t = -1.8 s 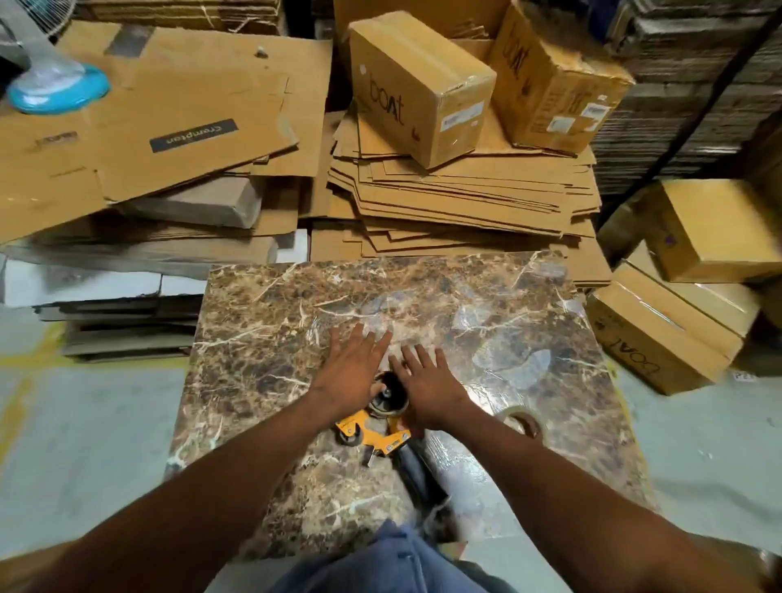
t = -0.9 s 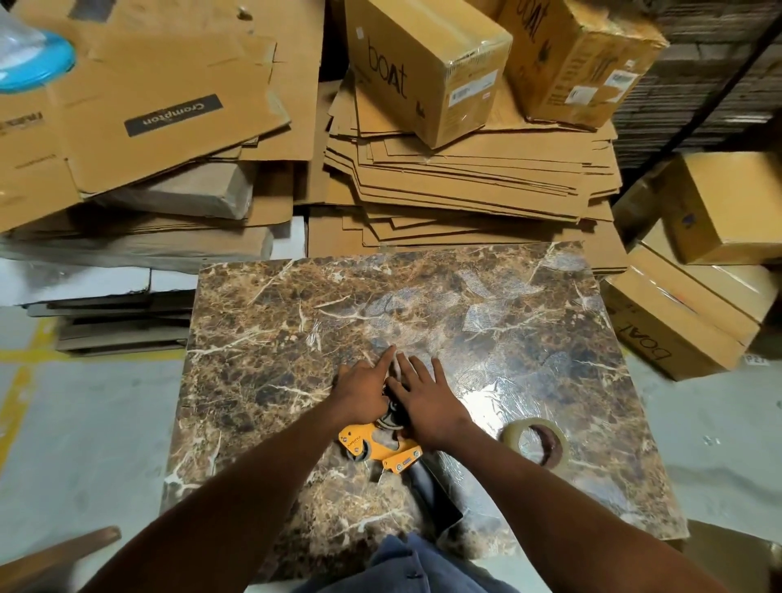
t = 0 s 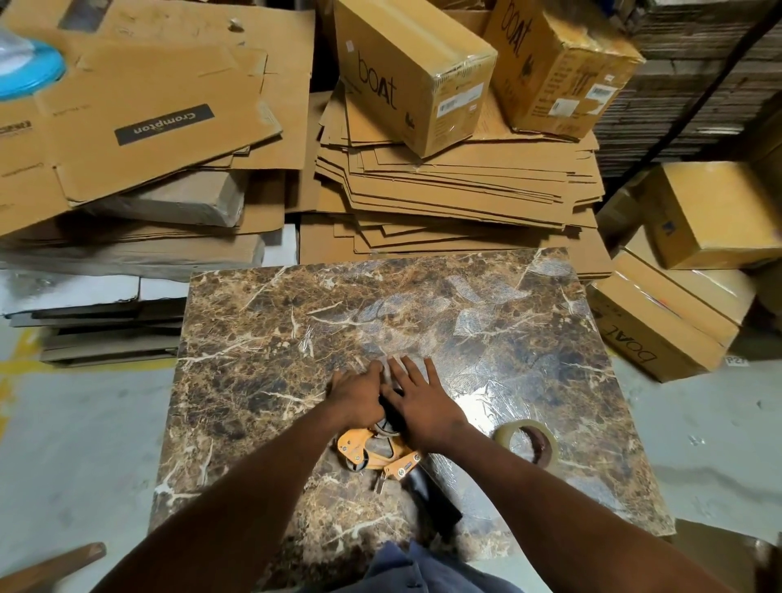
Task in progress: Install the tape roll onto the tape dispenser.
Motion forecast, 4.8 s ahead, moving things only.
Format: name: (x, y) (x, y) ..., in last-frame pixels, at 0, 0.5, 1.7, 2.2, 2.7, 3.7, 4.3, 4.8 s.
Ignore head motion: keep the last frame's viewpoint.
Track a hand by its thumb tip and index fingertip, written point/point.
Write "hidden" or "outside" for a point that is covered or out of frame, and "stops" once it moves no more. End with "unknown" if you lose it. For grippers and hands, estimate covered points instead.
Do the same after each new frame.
orange tape dispenser with black handle: (393, 463) (391, 465) (389, 471) (388, 473) (388, 478) stops
empty brown cardboard tape core: (389, 415) (390, 418) (389, 424) (386, 426) (390, 431) (394, 437) (393, 437) (422, 417)
left hand: (378, 410)/(380, 365) (383, 407)/(379, 354) (384, 416)/(391, 353) (370, 411)/(380, 364) (376, 421)/(386, 377) (384, 418)/(381, 417) (389, 420)/(391, 361) (425, 399)/(419, 336)
right hand: (399, 436)/(380, 376) (393, 427)/(385, 378) (392, 433)/(381, 385) (384, 449)/(380, 389) (397, 421)/(396, 394) (405, 429)/(408, 404) (392, 419)/(413, 366) (424, 394)/(456, 340)

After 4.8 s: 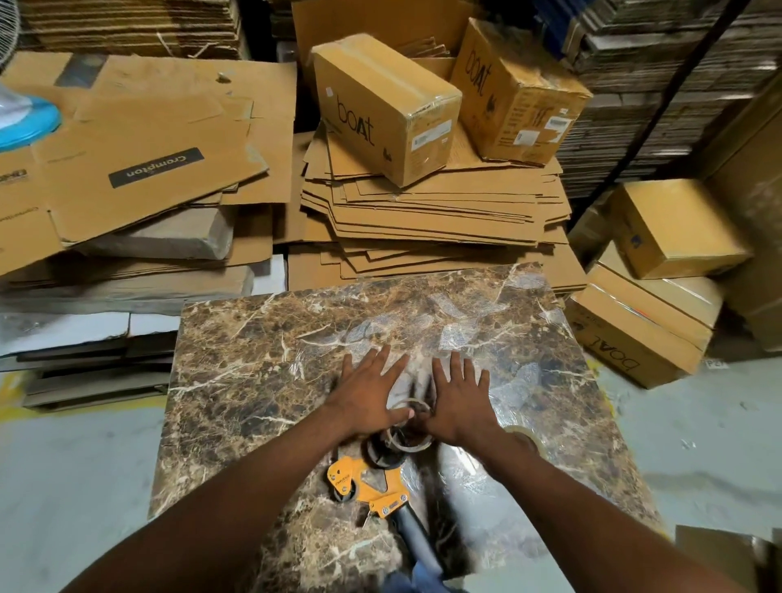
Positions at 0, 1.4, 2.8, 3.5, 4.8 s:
full roll of clear tape: (523, 443) (538, 451) (401, 460) (390, 464) (385, 462)
empty brown cardboard tape core: (411, 425) (460, 413) stops
left hand: (414, 409)/(405, 349) (518, 436)/(492, 430) (379, 430)/(359, 429) (374, 462)/(378, 410) (366, 463)/(372, 410)
right hand: (413, 405)/(440, 351) (538, 444)/(534, 425) (406, 424)/(417, 424) (404, 465)/(390, 405) (404, 464)/(387, 406)

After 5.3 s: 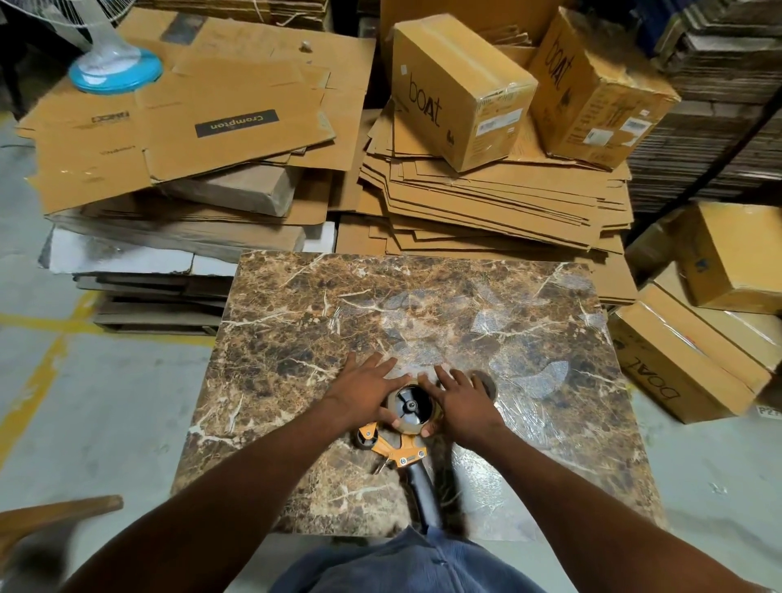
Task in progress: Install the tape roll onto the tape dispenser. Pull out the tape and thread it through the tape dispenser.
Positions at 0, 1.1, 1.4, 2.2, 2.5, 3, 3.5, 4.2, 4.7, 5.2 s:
orange tape dispenser with black handle: (401, 450) (396, 449) (400, 445) (408, 447) (406, 445) (399, 446) (390, 449) (384, 448) (384, 446) (373, 446)
left hand: (398, 418)/(407, 371) (376, 426)/(355, 398) (384, 410)/(374, 378) (408, 429)/(395, 425) (399, 425)/(396, 433) (387, 420)/(387, 429) (378, 425)/(380, 434) (332, 434)/(331, 439) (336, 405)/(337, 405) (355, 395)/(359, 393)
right hand: (424, 428)/(423, 370) (428, 400)/(414, 374) (434, 403)/(437, 389) (443, 410)/(448, 392) (427, 417)/(425, 385) (420, 425)/(420, 384) (430, 432)/(430, 428) (423, 415)/(422, 415) (423, 412)/(422, 415) (365, 454)/(378, 436)

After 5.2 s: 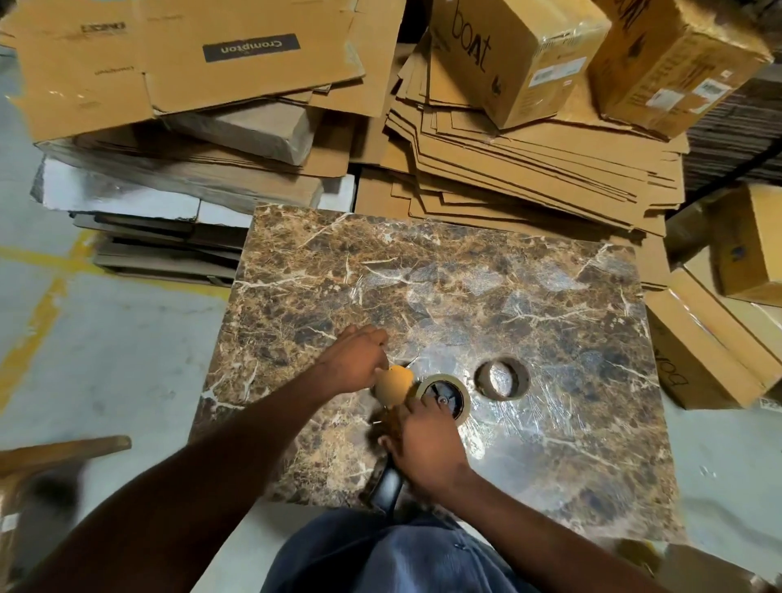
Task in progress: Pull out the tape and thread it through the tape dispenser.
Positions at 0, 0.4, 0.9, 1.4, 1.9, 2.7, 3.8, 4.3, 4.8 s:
orange tape dispenser with black handle: (395, 428) (389, 424) (389, 419) (392, 417) (404, 423) (409, 414) (399, 338) (405, 355) (404, 353)
full roll of clear tape: (442, 399) (444, 400) (442, 400) (444, 401) (439, 402) (445, 391) (388, 311) (397, 327) (394, 322)
left hand: (378, 374)/(382, 372) (379, 374)/(384, 371) (379, 372)/(386, 370) (384, 368)/(388, 368) (384, 370)/(392, 368) (389, 355)/(392, 361) (377, 286)/(383, 288) (377, 293)/(381, 287) (367, 303)/(378, 301)
right hand: (390, 440)/(403, 421) (395, 419)/(399, 365) (378, 414)/(397, 365) (396, 410)/(397, 369) (392, 432)/(412, 462) (387, 444)/(383, 452) (401, 357)/(411, 360) (406, 374)/(417, 382) (405, 372)/(415, 380)

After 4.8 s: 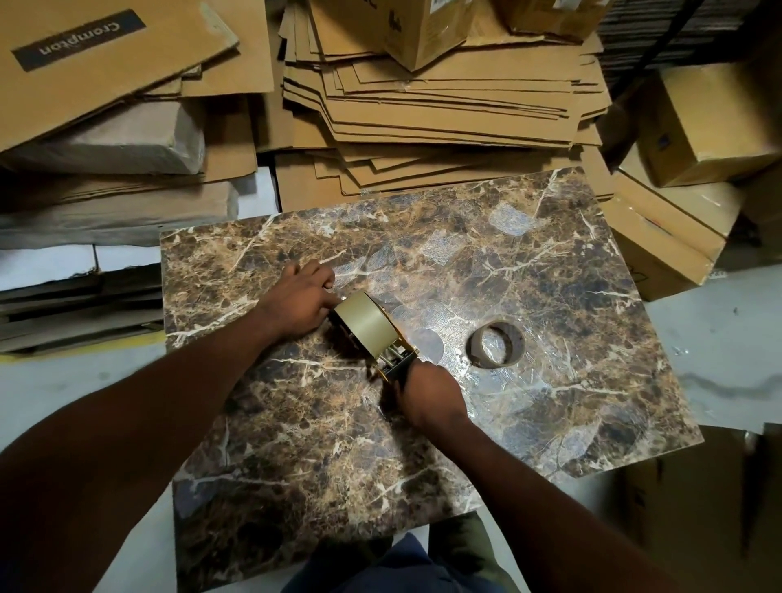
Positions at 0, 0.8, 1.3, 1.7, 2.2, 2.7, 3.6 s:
orange tape dispenser with black handle: (387, 355) (424, 397) (441, 417) (430, 403) (449, 428) (456, 432) (412, 359)
full roll of clear tape: (365, 324) (402, 366) (416, 385) (403, 373) (425, 399) (439, 392) (401, 309)
left hand: (329, 311)/(341, 305) (371, 326)/(343, 315) (394, 354)/(346, 332) (376, 342)/(348, 306) (379, 342)/(348, 308) (382, 346)/(406, 316) (385, 346)/(380, 322)
right hand: (395, 375)/(408, 379) (434, 426)/(442, 427) (455, 443)/(460, 450) (459, 436)/(454, 437) (483, 454)/(487, 442) (472, 451)/(486, 446) (423, 379)/(443, 375)

